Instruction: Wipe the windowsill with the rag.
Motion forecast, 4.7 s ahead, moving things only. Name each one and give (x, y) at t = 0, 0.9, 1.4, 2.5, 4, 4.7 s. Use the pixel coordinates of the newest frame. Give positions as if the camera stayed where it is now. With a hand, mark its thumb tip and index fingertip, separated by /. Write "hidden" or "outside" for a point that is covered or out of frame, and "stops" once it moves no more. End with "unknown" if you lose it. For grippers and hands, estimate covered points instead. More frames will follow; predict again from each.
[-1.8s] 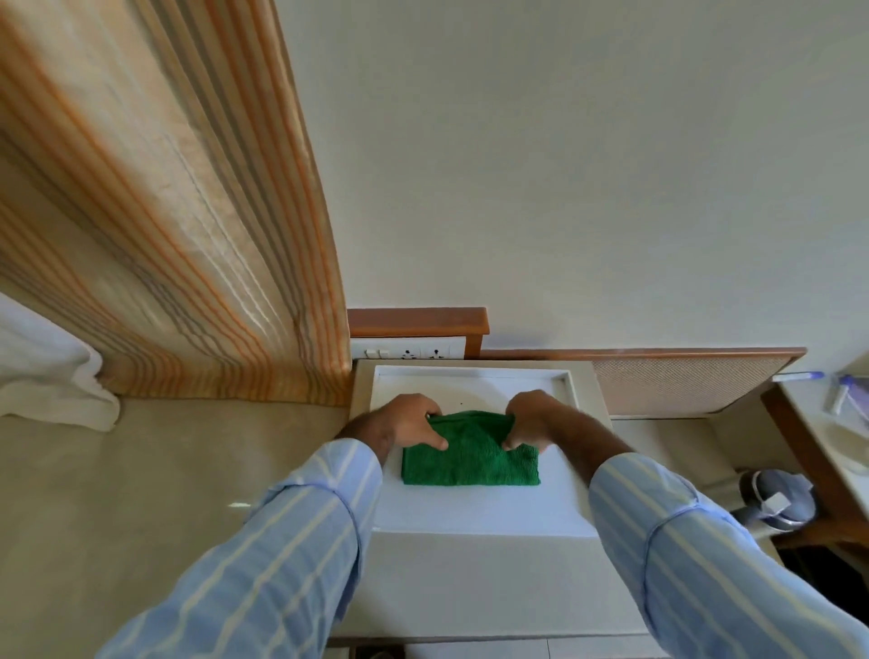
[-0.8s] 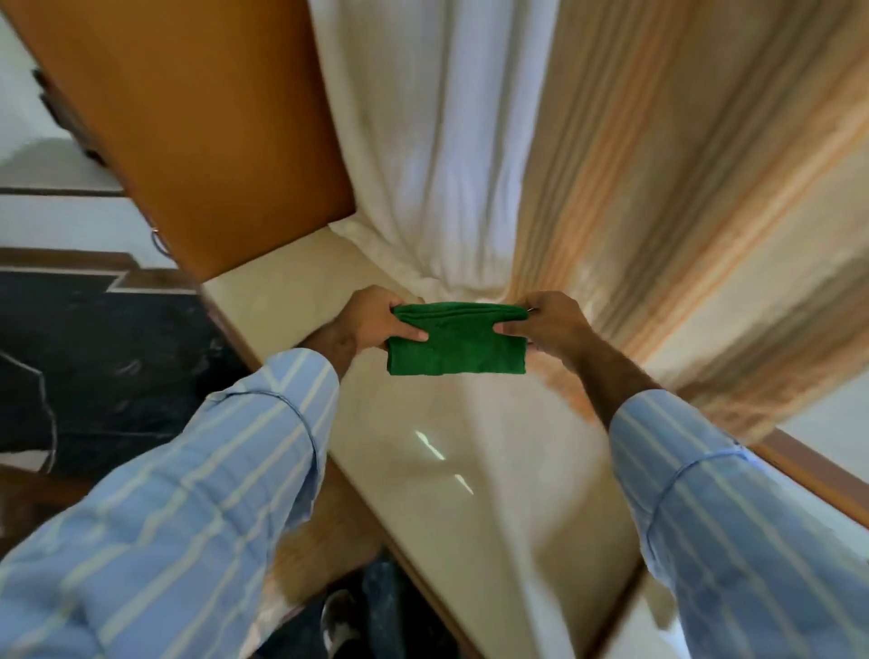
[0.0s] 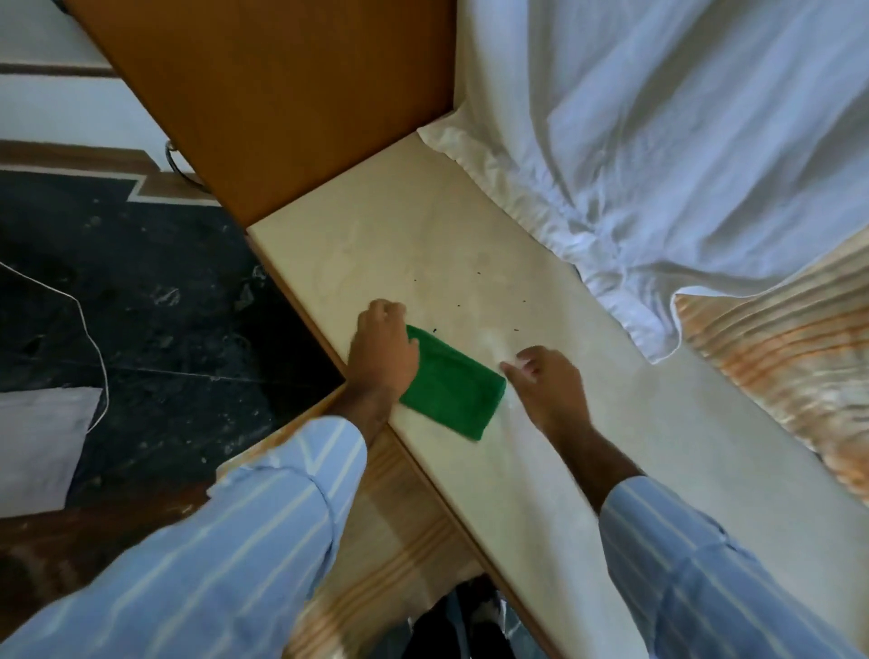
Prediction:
folded green rag: (445, 382) (446, 366) (474, 285) (471, 284) (521, 310) (509, 301)
left hand: (415, 340)/(399, 313) (472, 371)/(428, 337) (499, 292)/(461, 261) (493, 300)/(468, 255) (532, 338)/(527, 285) (527, 325)/(507, 274)
right hand: (503, 368)/(517, 365) (564, 351)/(579, 318) (566, 348)/(590, 318) stops

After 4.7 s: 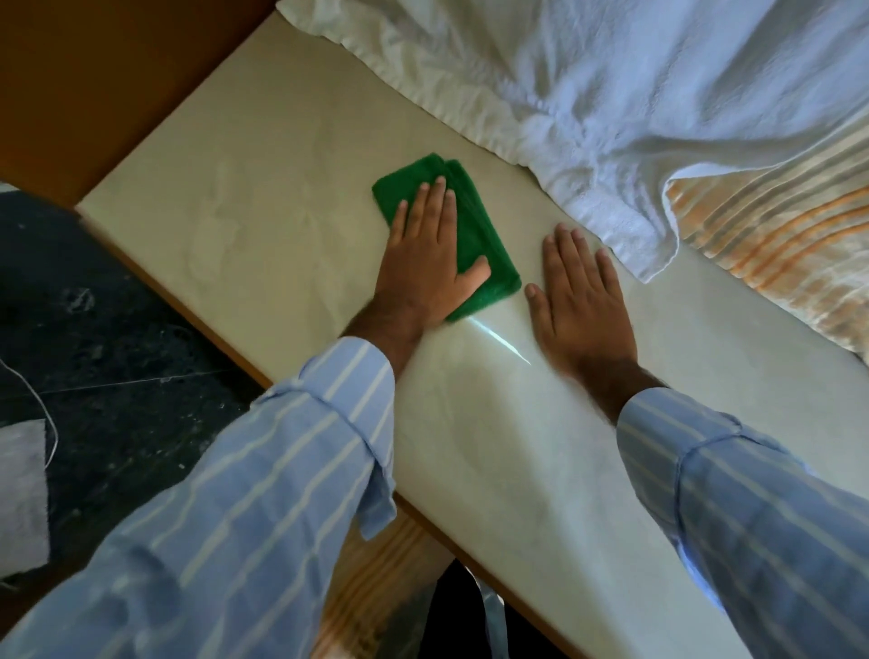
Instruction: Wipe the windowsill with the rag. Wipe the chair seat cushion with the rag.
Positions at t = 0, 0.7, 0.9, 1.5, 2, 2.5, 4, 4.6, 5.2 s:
folded green rag: (448, 238) (439, 282) (421, 292) (190, 482) (284, 465) (294, 436) (201, 481) (351, 598) (187, 493)
left hand: (479, 264)/(442, 199) (412, 254)/(386, 238) (381, 286)/(373, 282) (125, 511)/(126, 489) (243, 485)/(241, 475) (311, 470)/(292, 434) (199, 505)/(197, 484) (361, 653)/(354, 600) (196, 515)/(191, 496)
right hand: (537, 285)/(557, 236) (455, 329)/(488, 315) (453, 332)/(472, 329) (244, 456)/(249, 433) (318, 450)/(332, 435) (341, 425)/(346, 394) (328, 443)/(339, 395) stops

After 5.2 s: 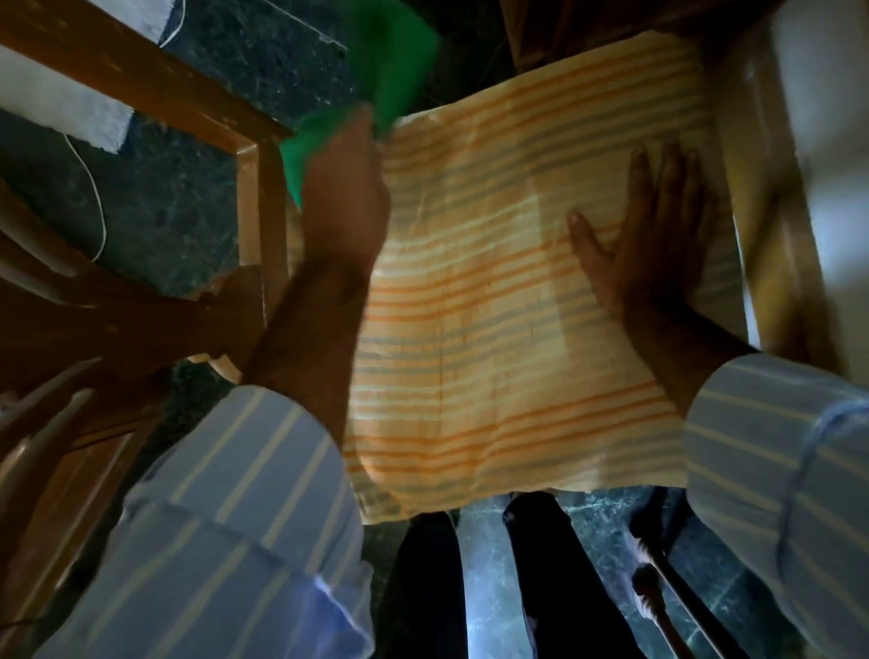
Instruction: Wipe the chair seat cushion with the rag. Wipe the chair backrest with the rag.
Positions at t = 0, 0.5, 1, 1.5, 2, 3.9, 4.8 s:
folded green rag: (360, 102) (475, 281) (476, 281) (393, 33) hidden hidden hidden
left hand: (353, 148)/(358, 118) (467, 317)/(460, 278) (439, 284)/(417, 276) outside unknown
right hand: (580, 209)/(654, 147) (588, 207)/(648, 159) (513, 262)/(530, 271) (549, 24)/(524, 24) outside unknown

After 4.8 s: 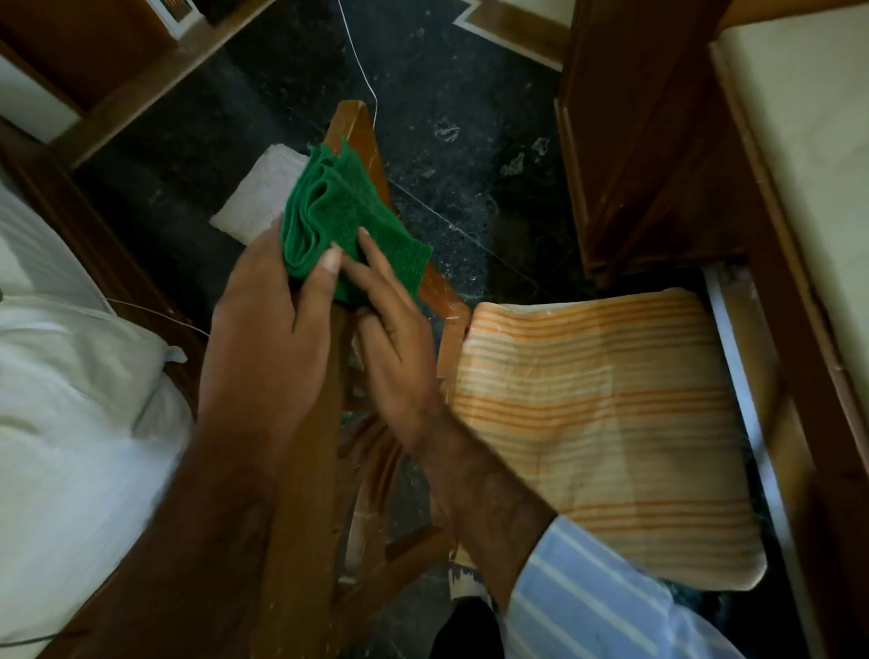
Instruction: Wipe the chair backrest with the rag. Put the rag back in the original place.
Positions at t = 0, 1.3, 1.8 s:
folded green rag: (348, 224) outside hidden
left hand: (325, 247)/(307, 214) outside unknown
right hand: (366, 308)/(343, 252) outside unknown

